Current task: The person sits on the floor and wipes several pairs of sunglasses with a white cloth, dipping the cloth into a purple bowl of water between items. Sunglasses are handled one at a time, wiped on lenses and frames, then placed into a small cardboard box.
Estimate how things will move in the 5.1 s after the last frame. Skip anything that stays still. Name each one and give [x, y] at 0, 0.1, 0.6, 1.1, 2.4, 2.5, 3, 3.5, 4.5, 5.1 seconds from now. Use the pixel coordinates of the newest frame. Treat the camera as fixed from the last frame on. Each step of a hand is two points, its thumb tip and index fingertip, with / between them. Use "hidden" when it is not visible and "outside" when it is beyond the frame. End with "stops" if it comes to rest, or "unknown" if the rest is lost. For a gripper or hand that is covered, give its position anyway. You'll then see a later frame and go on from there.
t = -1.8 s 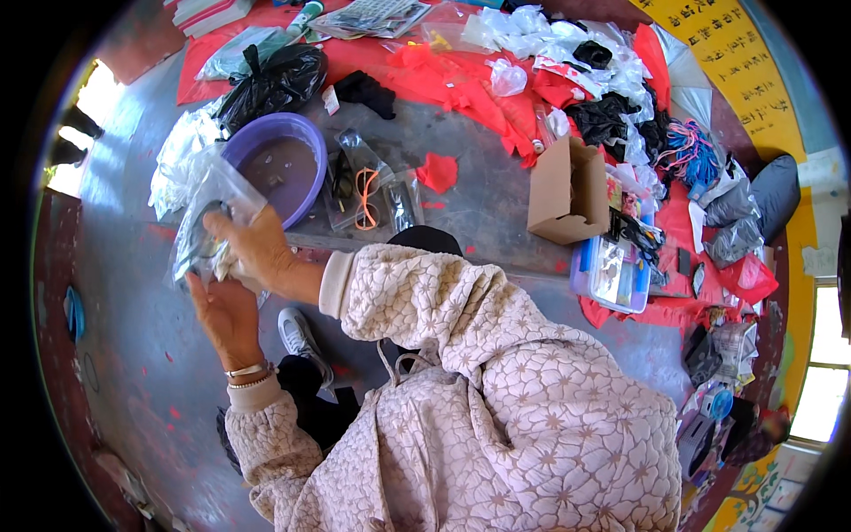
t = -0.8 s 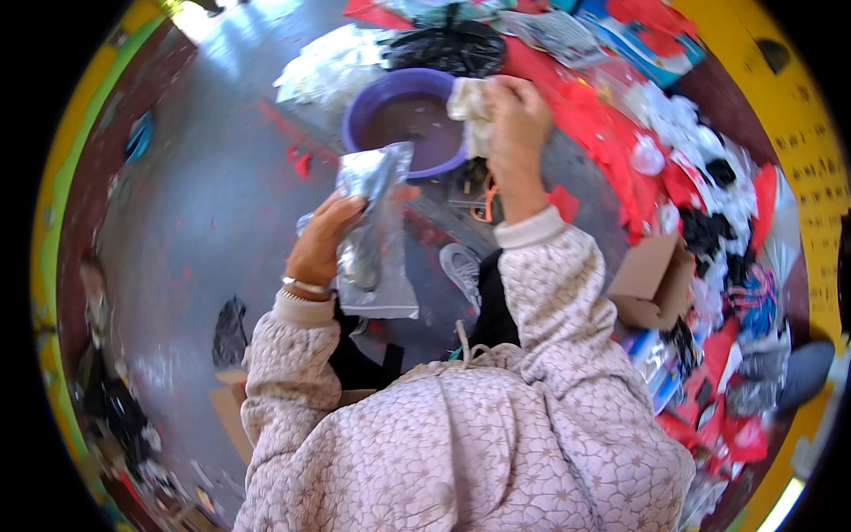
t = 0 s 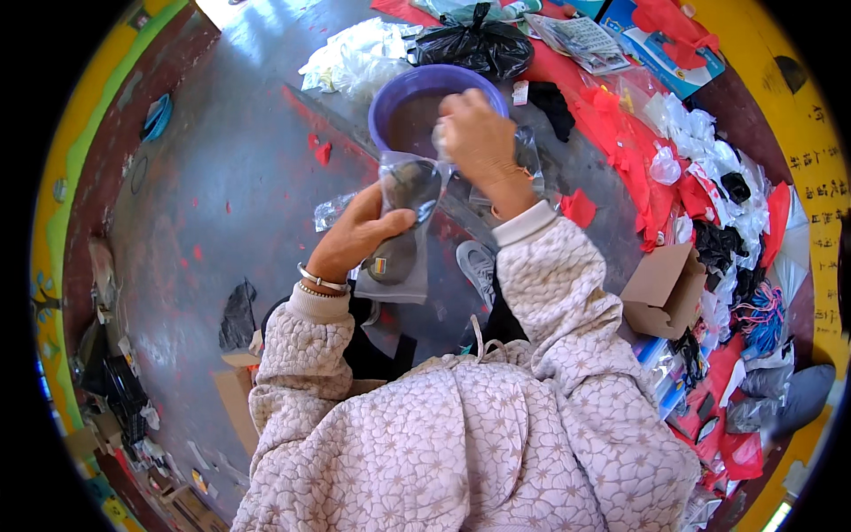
white cloth: [441, 137] [472, 133] [440, 213] [436, 141] [438, 160] [443, 156] [419, 150] [406, 232] [414, 140] [381, 196]
aviator sunglasses in a clear zip bag: [402, 223] [383, 194] [381, 176] [387, 163] [393, 132] [395, 129] [402, 111] [320, 143] [410, 215] [351, 164]
left hand: [408, 202]/[421, 181] [372, 166]/[390, 154] [347, 151]/[378, 140] [390, 197]/[391, 158] [343, 178]/[354, 150] [331, 168]/[342, 149] [352, 159]/[386, 143] [303, 143]/[328, 123] [413, 212]/[424, 185] [332, 156]/[358, 151]
right hand: [447, 120]/[452, 116] [474, 101]/[478, 110] [397, 175]/[398, 185] [429, 111]/[432, 124] [434, 117]/[430, 123] [443, 108]/[436, 115] [431, 107]/[431, 107] [389, 182]/[386, 178] [422, 118]/[426, 117] [380, 166]/[383, 165]

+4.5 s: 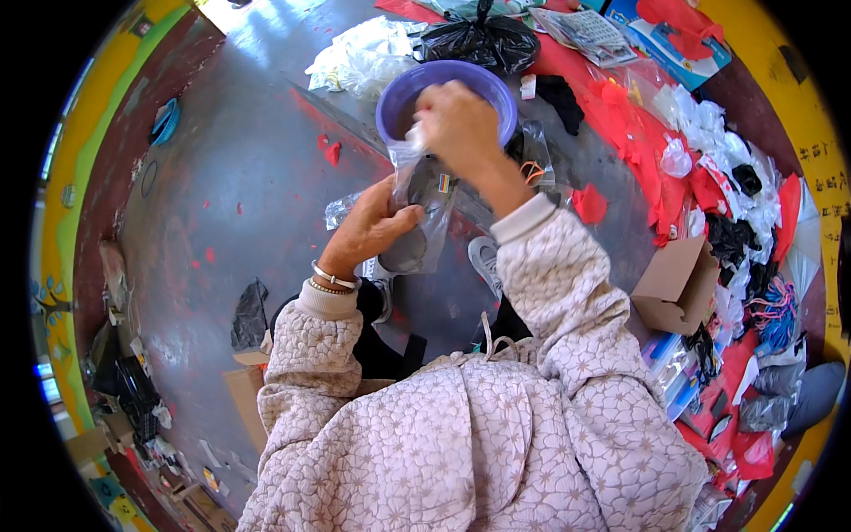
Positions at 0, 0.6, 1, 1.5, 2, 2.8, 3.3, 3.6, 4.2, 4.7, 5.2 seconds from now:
white cloth: [418, 136] [385, 192] [463, 129] [380, 158] [496, 106] [427, 124] [407, 166] [405, 188] [429, 181] [436, 113] [594, 239]
aviator sunglasses in a clear zip bag: [415, 210] [355, 161] [369, 172] [397, 209] [373, 186] [409, 210] [353, 157] [373, 154] [418, 155] [403, 163] [444, 123]
left hand: [418, 208]/[429, 180] [336, 154]/[362, 148] [354, 156]/[378, 152] [374, 160]/[398, 158] [355, 161]/[371, 140] [406, 210]/[408, 156] [334, 154]/[364, 134] [356, 151]/[374, 145] [403, 151]/[421, 135] [369, 150]/[417, 139] [424, 123]/[439, 106]
right hand: [424, 113]/[429, 113] [384, 162]/[386, 161] [489, 78]/[468, 80] [373, 175]/[371, 145] [497, 85]/[492, 85] [431, 120]/[438, 115] [403, 118]/[395, 141] [394, 161]/[393, 157] [408, 141]/[412, 159] [422, 103]/[430, 105] [448, 190]/[477, 164]

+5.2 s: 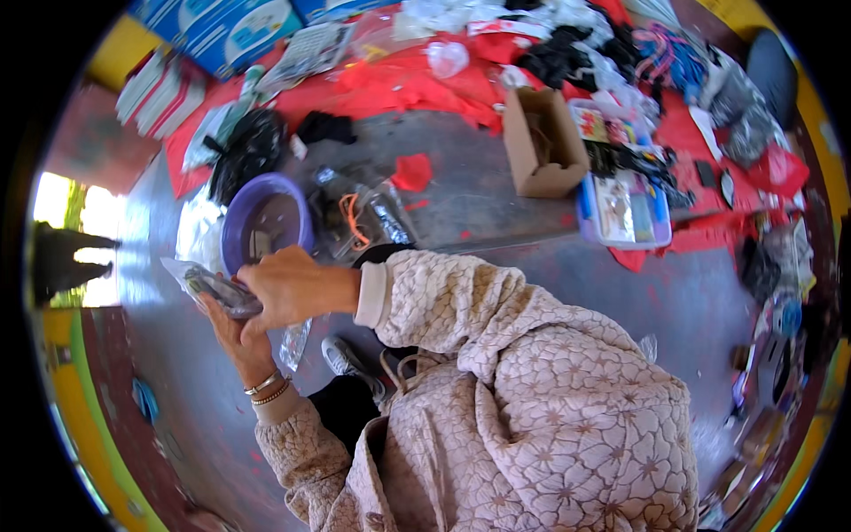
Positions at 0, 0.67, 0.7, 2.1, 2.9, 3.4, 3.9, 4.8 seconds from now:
white cloth: [370, 235] [577, 196] [578, 193] hidden [563, 155] hidden hidden [558, 140]
aviator sunglasses in a clear zip bag: [217, 289] [565, 139] [566, 137] [524, 127] [533, 132] [529, 142] [527, 136] hidden
left hand: [209, 301]/[215, 273] [473, 176]/[450, 137] [467, 177]/[448, 140] [293, 276]/[304, 264] [290, 290]/[299, 278] [286, 289]/[296, 278] [287, 290]/[296, 279] [260, 269]/[270, 258]
right hand: [248, 326]/[257, 285] [580, 163]/[567, 167] [582, 158]/[569, 164] [530, 142]/[532, 142] [551, 133]/[553, 132] [541, 146]/[540, 149] [535, 137]/[538, 138] [531, 112]/[548, 115]

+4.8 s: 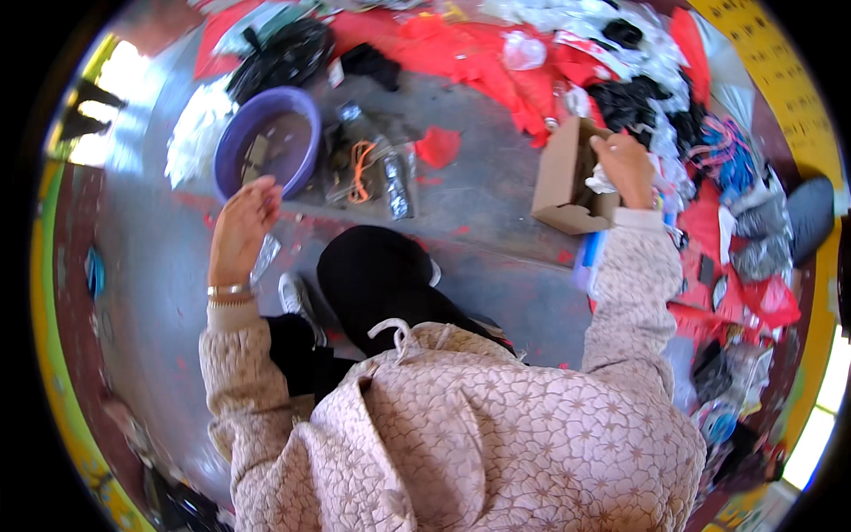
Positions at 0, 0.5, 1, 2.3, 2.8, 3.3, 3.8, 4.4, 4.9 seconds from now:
white cloth: [601, 180] [448, 197] [437, 211] [258, 248] [181, 296] [236, 165] [228, 168] [241, 343] hidden
black sunglasses in a clear plastic sleeve: [396, 184] [396, 184] [409, 182] [208, 228] [193, 255] [224, 276] [218, 279] [172, 263] [185, 281]
left hand: [252, 192]/[267, 184] [234, 210]/[249, 199] [228, 231]/[241, 222] [180, 223]/[219, 199] [180, 268]/[197, 246] [204, 265]/[221, 250] [199, 268]/[218, 260] [199, 287]/[187, 264] [169, 288]/[175, 268]
right hand: [588, 142]/[602, 152] [427, 174]/[435, 166] [416, 192]/[430, 183] [217, 229]/[217, 237] [182, 277]/[172, 276] [222, 152]/[218, 144] [216, 157]/[214, 148] [214, 322]/[202, 318] [211, 319]/[202, 314]

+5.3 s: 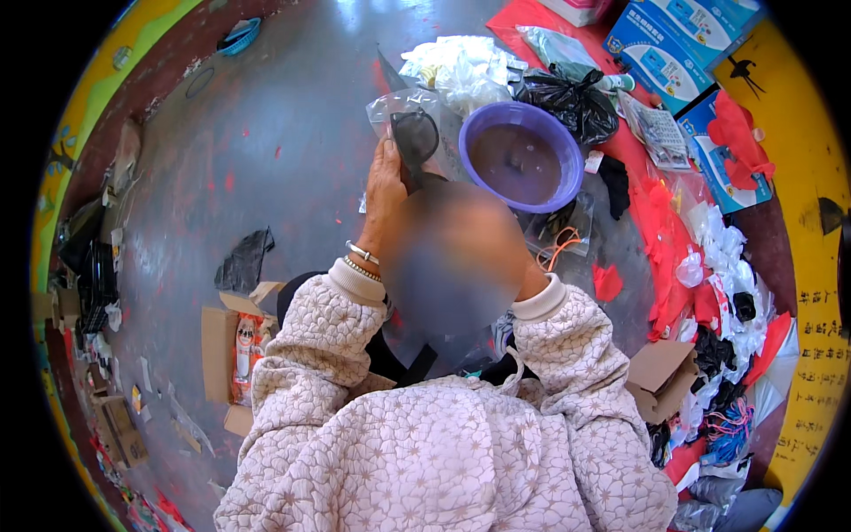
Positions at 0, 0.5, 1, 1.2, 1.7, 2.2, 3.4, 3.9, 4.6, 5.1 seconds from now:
white cloth: hidden hidden [474, 235] [470, 222] [465, 215] [470, 210] [522, 177] [574, 165] [488, 198] [509, 188]
black sunglasses in a clear plastic sleeve: [414, 144] [431, 162] [428, 179] [427, 162] [432, 159] [424, 155] [462, 178] [499, 216] [486, 207] [476, 201]
left hand: [390, 140]/[415, 133] [428, 160]/[451, 177] [415, 159]/[435, 165] [412, 149]/[440, 151] [414, 148]/[454, 150] [412, 150]/[453, 142] [475, 211]/[477, 188] [492, 262]/[493, 211] [484, 244]/[488, 207] [478, 231]/[485, 194]
right hand: [442, 224]/[442, 215] [466, 194]/[465, 198] [448, 208]/[455, 190] [445, 214]/[453, 184] [457, 209]/[455, 186] [456, 208]/[460, 176] [511, 172]/[515, 147] [577, 151]/[579, 134] [498, 191]/[492, 170] [525, 171]/[527, 150]

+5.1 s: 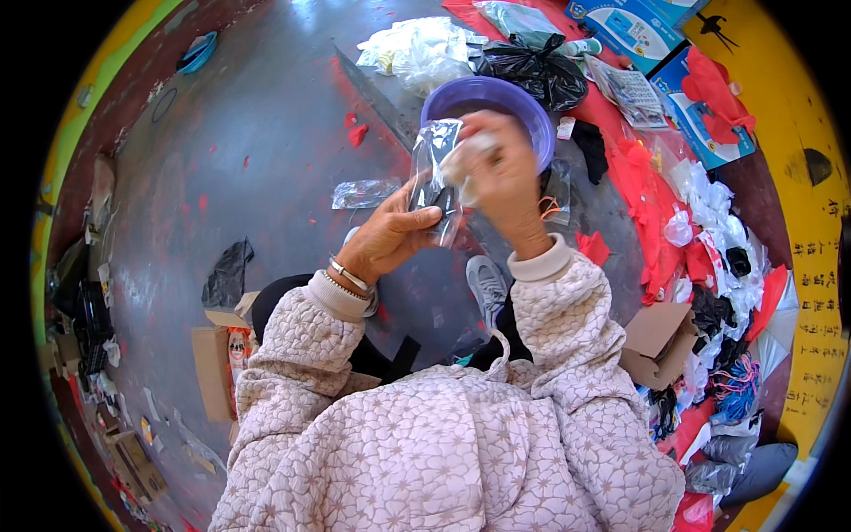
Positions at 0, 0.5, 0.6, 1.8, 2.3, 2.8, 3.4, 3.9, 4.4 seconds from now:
white cloth: [468, 161] [509, 143] [476, 147] [498, 210] [517, 204] [507, 222] [535, 200] [472, 164] [510, 174]
black sunglasses in a clear plastic sleeve: [436, 180] [434, 172] [439, 180] [414, 137] [439, 140] [409, 177] [437, 175] [480, 166] [423, 126]
left hand: [440, 210]/[447, 172] [439, 206]/[446, 173] [443, 214]/[452, 179] [349, 134]/[365, 134] [311, 128]/[342, 129] [341, 131]/[367, 137] [408, 190]/[421, 170] [420, 199]/[430, 181] [391, 166]/[399, 145]
right hand: [484, 141]/[483, 119] [509, 126]/[517, 103] [490, 131]/[493, 106] [477, 158]/[469, 170] [499, 150]/[490, 156] [478, 170]/[476, 190] [512, 149]/[503, 161] [415, 167]/[402, 138] [514, 118]/[501, 127]

